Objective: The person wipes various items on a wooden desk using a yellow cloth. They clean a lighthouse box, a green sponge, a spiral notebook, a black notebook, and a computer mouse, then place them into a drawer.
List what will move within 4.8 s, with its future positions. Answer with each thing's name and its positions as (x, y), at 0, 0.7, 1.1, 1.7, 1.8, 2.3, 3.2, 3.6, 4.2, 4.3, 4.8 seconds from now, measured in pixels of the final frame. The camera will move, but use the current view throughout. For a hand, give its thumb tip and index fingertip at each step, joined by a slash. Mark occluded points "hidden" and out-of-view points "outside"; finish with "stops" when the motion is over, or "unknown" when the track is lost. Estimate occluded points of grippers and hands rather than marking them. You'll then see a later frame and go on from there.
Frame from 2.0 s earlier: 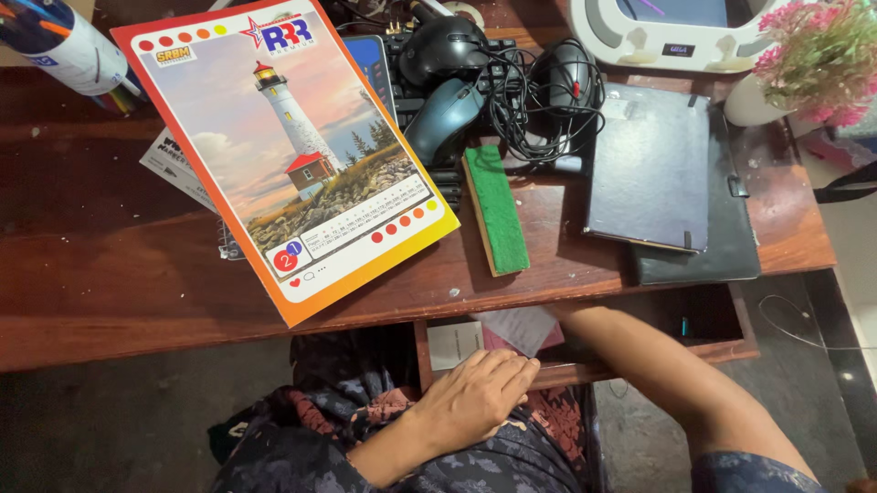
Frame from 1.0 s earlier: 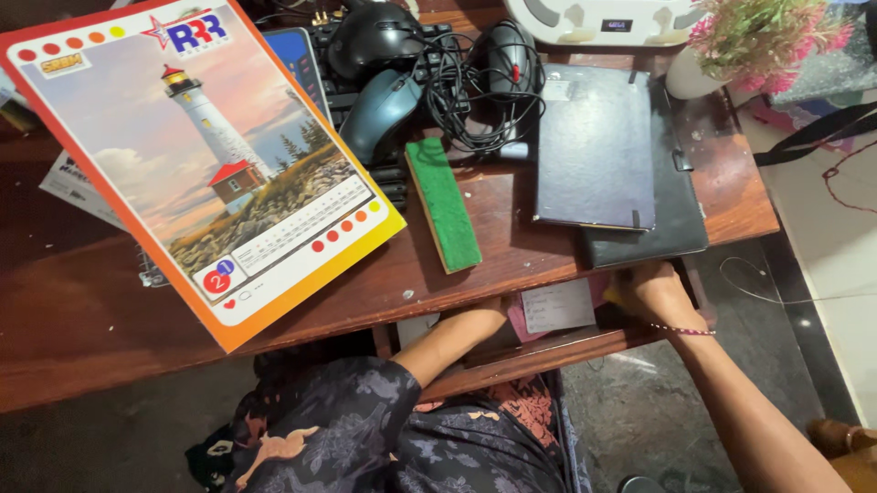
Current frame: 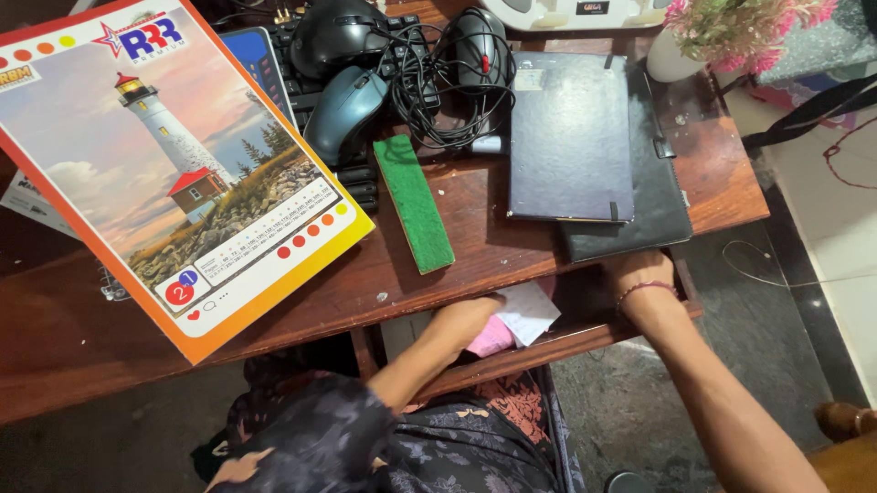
white and yellow cloth: (541, 296) (487, 299) (420, 339) (424, 349) (425, 351) (433, 369) (446, 323) (460, 317) stops
white and pink handwritten papers: (518, 318) (279, 328) (221, 306) (249, 293) (246, 290) (233, 274) (172, 262) (178, 265) (174, 274) (175, 271) (190, 272)
small white instruction booklet: (406, 336) hidden hidden hidden hidden (438, 332) (213, 274) (220, 281) (216, 285) (216, 283) (222, 287)
left hand: (500, 304)/(503, 315) (273, 391)/(290, 373) (235, 363)/(261, 346) (258, 344)/(281, 333) (257, 344)/(281, 336) (266, 311)/(196, 252) (222, 320)/(207, 290) (224, 328)/(213, 304) (219, 329)/(207, 301) (221, 329)/(209, 299) (229, 331)/(214, 297)
right hand: (598, 284)/(606, 260) (508, 290)/(507, 279) (432, 332)/(432, 321) (437, 339)/(447, 339) (445, 343)/(443, 339) (467, 358)/(466, 332) (491, 343)/(464, 324) (449, 334)/(420, 324) (447, 362)/(450, 354) (467, 376)/(471, 364) (516, 267)/(522, 254)

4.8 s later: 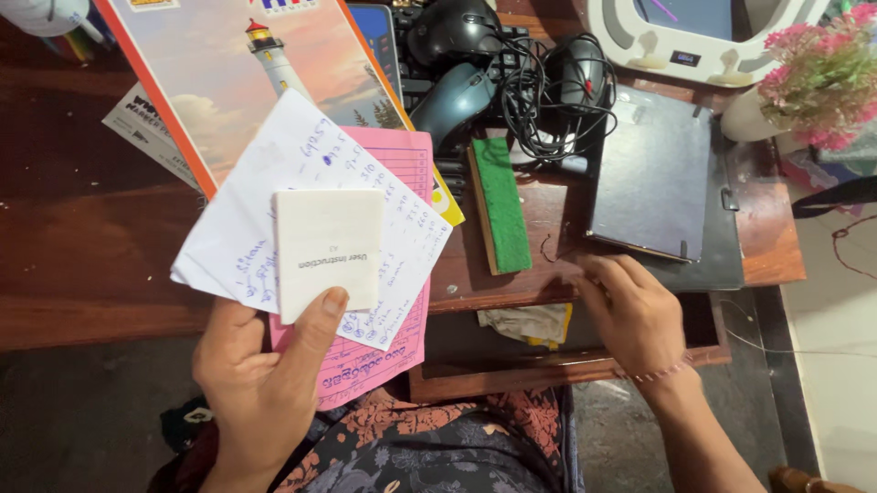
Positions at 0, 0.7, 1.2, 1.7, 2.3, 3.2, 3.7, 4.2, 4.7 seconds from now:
white and yellow cloth: (528, 325) (458, 339) (489, 340) (630, 309) (580, 325) (580, 325) (537, 336) (638, 324) (768, 387)
white and pink handwritten papers: (322, 233) (318, 235) (354, 253) (366, 251) (348, 255) (346, 259) (354, 263) (384, 272) (411, 267)
small white instruction booklet: (329, 253) (334, 253) (363, 281) (374, 281) (355, 285) (358, 294) (366, 299) (395, 302) (420, 295)
left hand: (333, 298)/(319, 262) (337, 305)/(323, 271) (366, 319)/(348, 273) (380, 325)/(360, 272) (366, 332)/(351, 279) (368, 335)/(352, 286) (373, 344)/(358, 289) (392, 352)/(379, 286) (416, 336)/(405, 292)
right hand: (578, 278)/(586, 266) (462, 343)/(466, 337) (505, 352)/(493, 336) (645, 297)/(635, 290) (639, 309)/(638, 307) (670, 318)/(654, 309) (564, 351)/(565, 349) (646, 326)/(650, 317) (759, 327)/(766, 318)

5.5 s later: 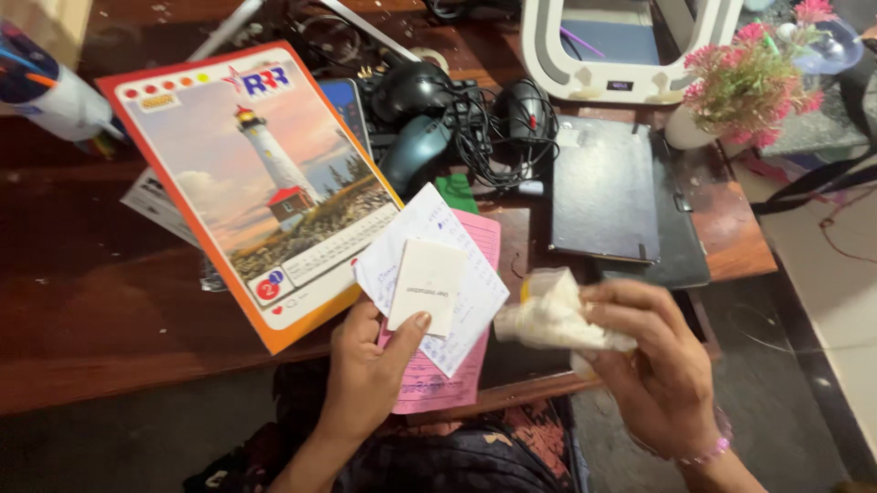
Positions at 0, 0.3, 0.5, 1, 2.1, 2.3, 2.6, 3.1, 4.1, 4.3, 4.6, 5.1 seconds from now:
green felt wooden eraser: (456, 193) (456, 193) (456, 193) (456, 193) (456, 193) (456, 193) (456, 193) (456, 193) (456, 193) (456, 193) (480, 210) (485, 275)
white and yellow cloth: (555, 314) (409, 288) (479, 231) (514, 226) (674, 306) (679, 304) (669, 302) (663, 301) (632, 315) (636, 314) (643, 317) (528, 326)
white and pink handwritten papers: (438, 290) (404, 269) (417, 303) (401, 258) (568, 361) (547, 337) (540, 336) (531, 333) (541, 343) stops
small white instruction booklet: (428, 286) (418, 288) (409, 289) (359, 264) hidden hidden hidden hidden (481, 344) stops
left hand: (425, 322)/(425, 297) (410, 326)/(411, 294) (407, 315)/(410, 286) (363, 296)/(371, 269) (512, 381)/(535, 347) (503, 360)/(520, 333) (499, 355)/(508, 334) (486, 382)/(496, 332) (491, 377)/(495, 369) (525, 323)/(512, 294) (508, 277)/(516, 228) (461, 329)/(444, 273)
right hand: (571, 354)/(574, 321) (431, 328)/(406, 293) (490, 252)/(490, 220) (502, 254)/(479, 236) (697, 315)/(693, 278) (701, 308)/(694, 276) (687, 305)/(679, 277) (682, 305)/(676, 277) (636, 322)/(639, 301) (648, 316)/(647, 293) (656, 322)/(654, 299) (547, 362)/(544, 335)

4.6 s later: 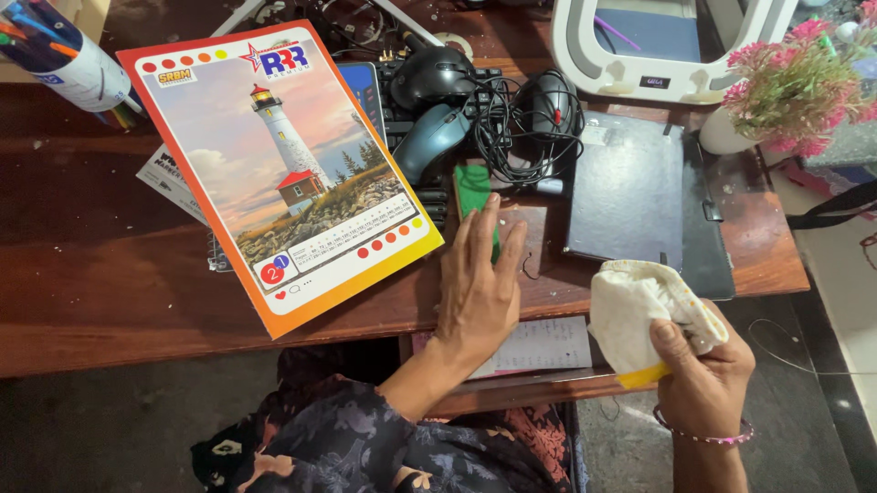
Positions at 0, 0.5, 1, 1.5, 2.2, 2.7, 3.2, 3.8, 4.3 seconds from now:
green felt wooden eraser: (474, 205) (468, 275) (483, 343) (515, 337) (479, 398) (478, 367) (501, 374) (482, 305) (519, 359)
white and yellow cloth: (650, 318) (530, 324) (558, 302) (636, 276) (541, 311) (520, 328) (504, 386) (499, 400) (674, 312)
left hand: (509, 273)/(518, 223) (454, 325)/(437, 268) (460, 386)/(447, 309) (438, 366)/(464, 300) (480, 373)/(512, 344) (461, 335)/(499, 335) (489, 362)/(517, 348) (497, 348)/(451, 274) (491, 380)/(521, 350)
right hand: (661, 325)/(661, 301) (544, 362)/(542, 335) (575, 333)/(555, 314) (622, 310)/(640, 277) (544, 344)/(526, 320) (505, 398)/(484, 385) (496, 404)/(487, 377) (495, 382)/(492, 343) (688, 302)/(698, 279)

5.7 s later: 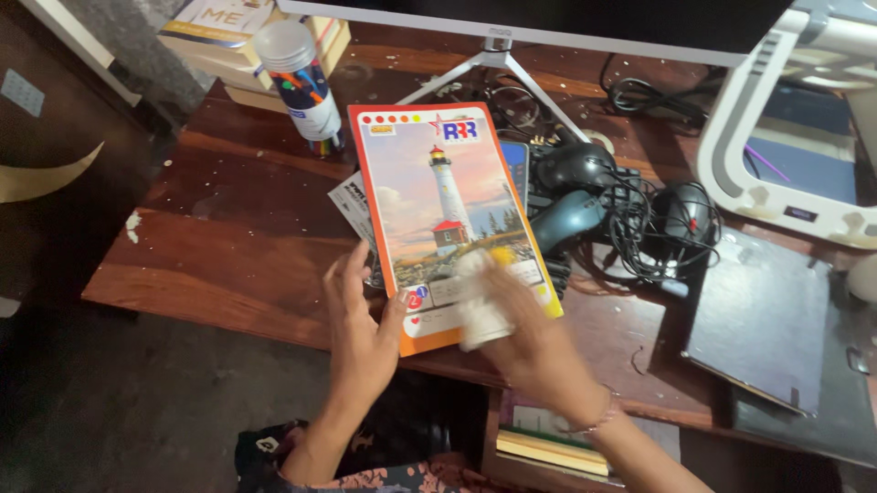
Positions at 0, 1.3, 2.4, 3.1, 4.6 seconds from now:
notebook with lighthouse and city covers: (449, 223) (452, 223) (546, 173) (446, 280) (450, 292)
white and yellow cloth: (482, 294) (464, 115) (702, 294) (627, 401) (388, 175)
left hand: (400, 293)/(360, 241) (414, 322)/(413, 302) (518, 351)/(515, 358) (403, 317)/(410, 293) (419, 330)/(409, 298)
right hand: (492, 340)/(486, 279) (432, 134)/(433, 102) (628, 248)/(676, 217) (607, 384)/(609, 358) (395, 174)/(393, 147)

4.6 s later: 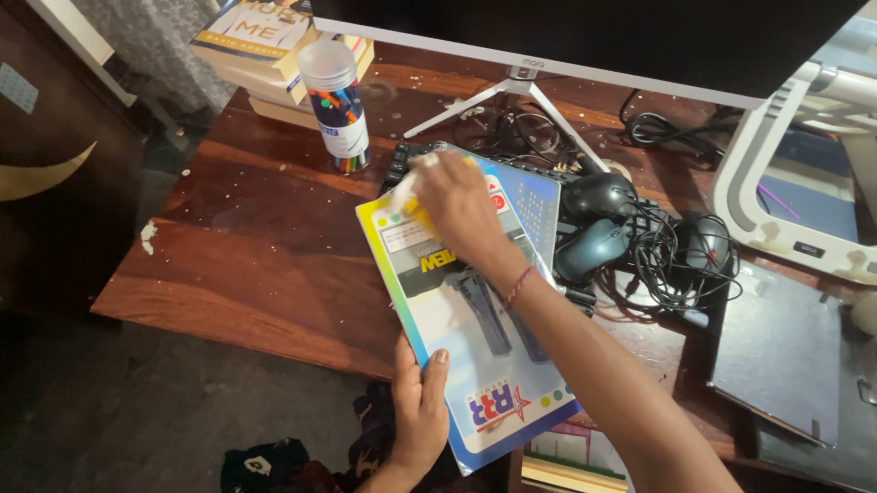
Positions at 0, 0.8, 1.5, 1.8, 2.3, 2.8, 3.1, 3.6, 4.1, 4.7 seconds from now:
notebook with lighthouse and city covers: (473, 315) (465, 317) (601, 385) outside outside outside (615, 469) (613, 461) (598, 456) (595, 460)
white and yellow cloth: (411, 196) (510, 417) (746, 431) outside outside (740, 487) outside (688, 481) (678, 477) (673, 484)
left hand: (440, 353)/(429, 319) (431, 355)/(427, 324) outside/(537, 415) outside outside outside/(588, 473) (575, 453)/(566, 429) (566, 489)/(543, 419) (566, 487)/(564, 479) outside
right hand: (419, 195)/(418, 168) (530, 421)/(524, 371) (723, 427)/(700, 400) outside outside (726, 480)/(715, 473) outside/(707, 480) (677, 481)/(668, 477) (675, 462)/(659, 461) (667, 458)/(659, 462)

